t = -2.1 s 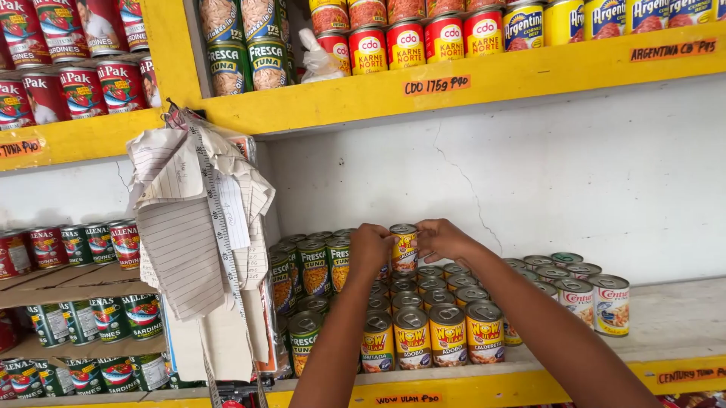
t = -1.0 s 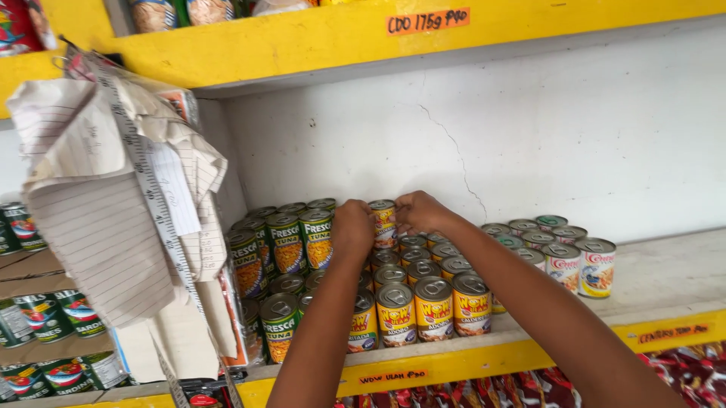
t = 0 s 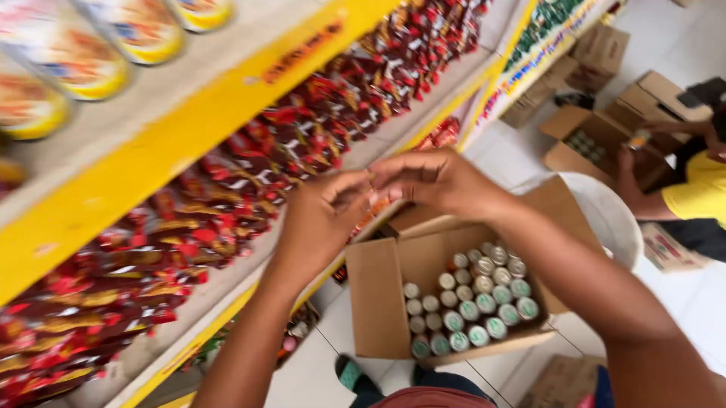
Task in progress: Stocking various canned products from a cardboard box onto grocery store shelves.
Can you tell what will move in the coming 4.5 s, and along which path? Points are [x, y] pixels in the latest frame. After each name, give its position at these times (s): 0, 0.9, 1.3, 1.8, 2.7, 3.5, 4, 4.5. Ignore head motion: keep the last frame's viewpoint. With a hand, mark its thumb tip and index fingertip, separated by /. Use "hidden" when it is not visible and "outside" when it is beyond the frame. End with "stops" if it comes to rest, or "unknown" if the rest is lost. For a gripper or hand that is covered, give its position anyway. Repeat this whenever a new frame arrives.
yellow Wow Ulam can: [411, 291] [411, 291] [408, 286] [409, 285] [431, 255] [358, 221] [146, 168] outside
left hand: [372, 197]/[368, 178] [408, 289]/[408, 275] [407, 283]/[407, 267] [406, 280]/[403, 268] [430, 247]/[426, 228] [344, 226]/[335, 199] [67, 200]/[16, 114] outside
right hand: [395, 188]/[374, 174] [423, 288]/[417, 274] [416, 288]/[406, 271] [414, 283]/[407, 266] [439, 255]/[433, 238] [374, 218]/[357, 197] [142, 169]/[114, 112] outside

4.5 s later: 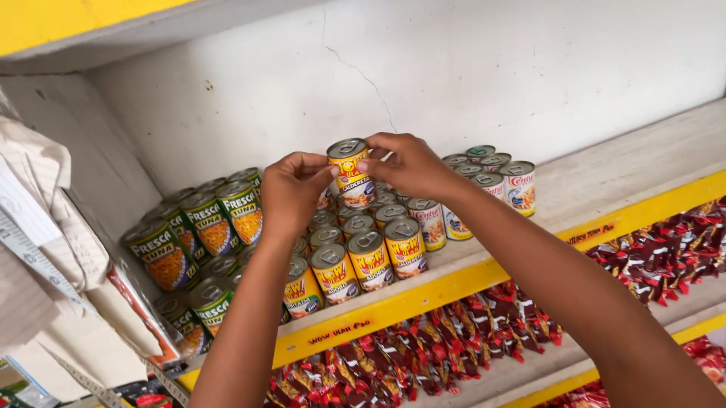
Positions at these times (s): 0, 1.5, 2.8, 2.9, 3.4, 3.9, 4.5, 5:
yellow Wow Ulam can: [352, 173] [336, 178] hidden hidden hidden hidden hidden hidden
left hand: [335, 169]/[328, 164] [340, 190]/[333, 182] outside outside outside outside outside outside
right hand: [359, 166]/[363, 156] [343, 174]/[348, 172] outside outside outside outside outside outside

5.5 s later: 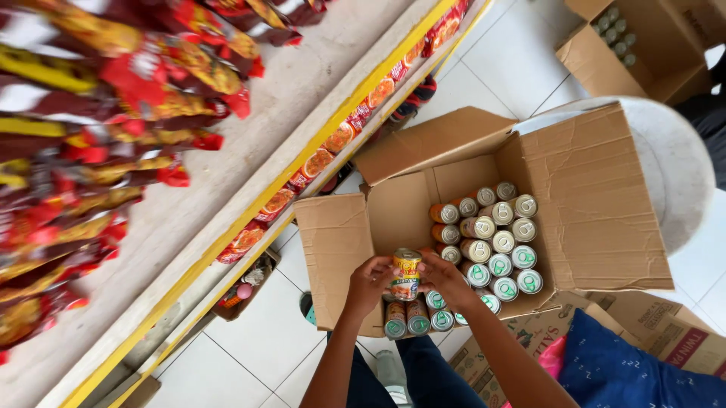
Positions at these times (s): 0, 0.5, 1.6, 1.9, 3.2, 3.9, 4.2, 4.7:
yellow Wow Ulam afritada can: [405, 274] [392, 306] hidden hidden hidden hidden hidden hidden
left hand: [397, 270]/[395, 264] [378, 308]/[374, 296] unknown
right hand: [421, 266]/[411, 257] [409, 305]/[397, 286] unknown

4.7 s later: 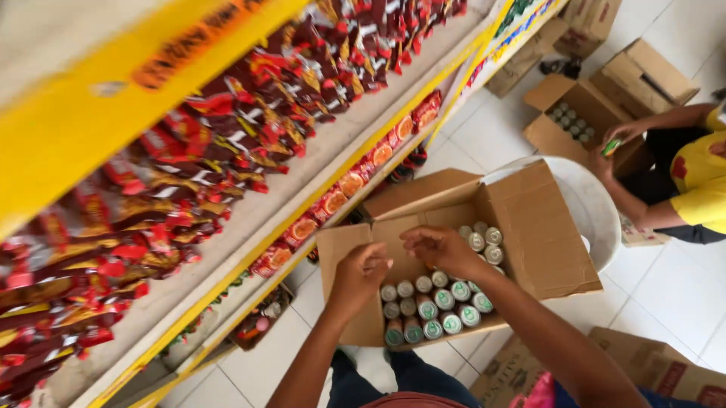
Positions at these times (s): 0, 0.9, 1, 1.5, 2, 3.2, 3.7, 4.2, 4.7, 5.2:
yellow Wow Ulam can: [389, 292] [389, 292] [389, 292] [385, 281] [397, 272] [387, 286] [333, 298] [170, 389] hidden hidden
left hand: [390, 262]/[385, 245] [395, 311]/[380, 299] [394, 311]/[380, 301] [390, 305]/[378, 291] [389, 277]/[387, 269] [374, 283]/[375, 280] [310, 302]/[311, 290] outside unknown
right hand: [412, 253]/[401, 239] [395, 296]/[387, 278] [393, 290]/[385, 278] [396, 290]/[384, 270] [405, 273]/[397, 263] [397, 276]/[386, 271] [345, 292]/[330, 270] [199, 393]/[152, 321] unknown

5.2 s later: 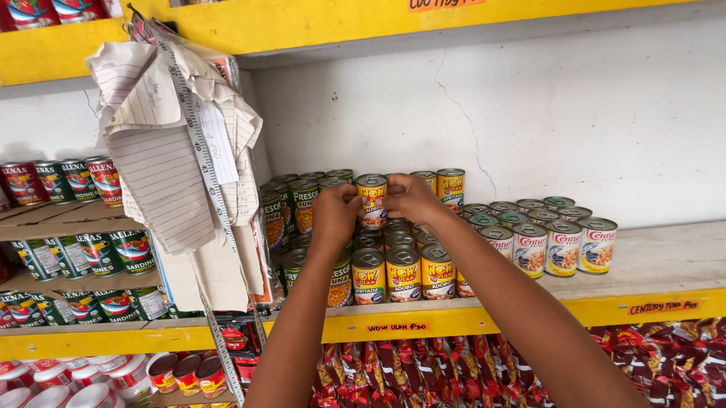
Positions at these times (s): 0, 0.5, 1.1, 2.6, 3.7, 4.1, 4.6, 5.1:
left hand: [365, 197]/[360, 194] [361, 199]/[356, 201] [367, 200]/[363, 199] outside outside outside outside outside
right hand: [376, 201]/[376, 189] [372, 206]/[373, 197] [379, 207]/[383, 204] outside outside outside outside outside

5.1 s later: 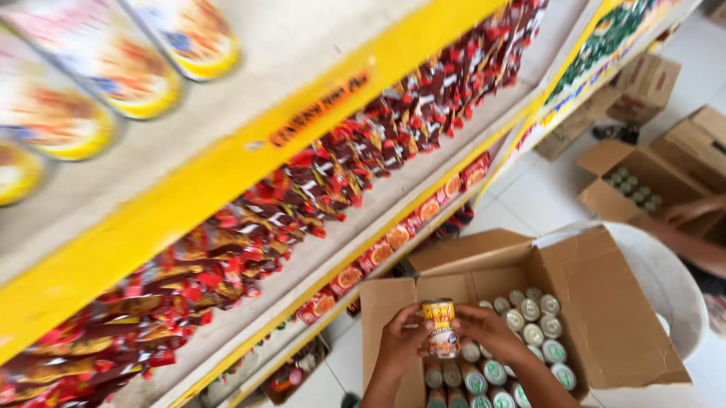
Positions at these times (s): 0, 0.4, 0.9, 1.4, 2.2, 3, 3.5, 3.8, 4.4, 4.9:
yellow Wow Ulam can: [440, 328] [407, 341] [266, 407] outside outside outside hidden hidden hidden hidden
left hand: [430, 324]/[424, 307] [395, 340]/[385, 307] outside/[222, 344] unknown
right hand: [454, 323]/[443, 314] [426, 336]/[409, 316] [296, 395]/[268, 338] outside outside outside outside outside [479, 330]/[464, 314] [487, 355]/[470, 337]

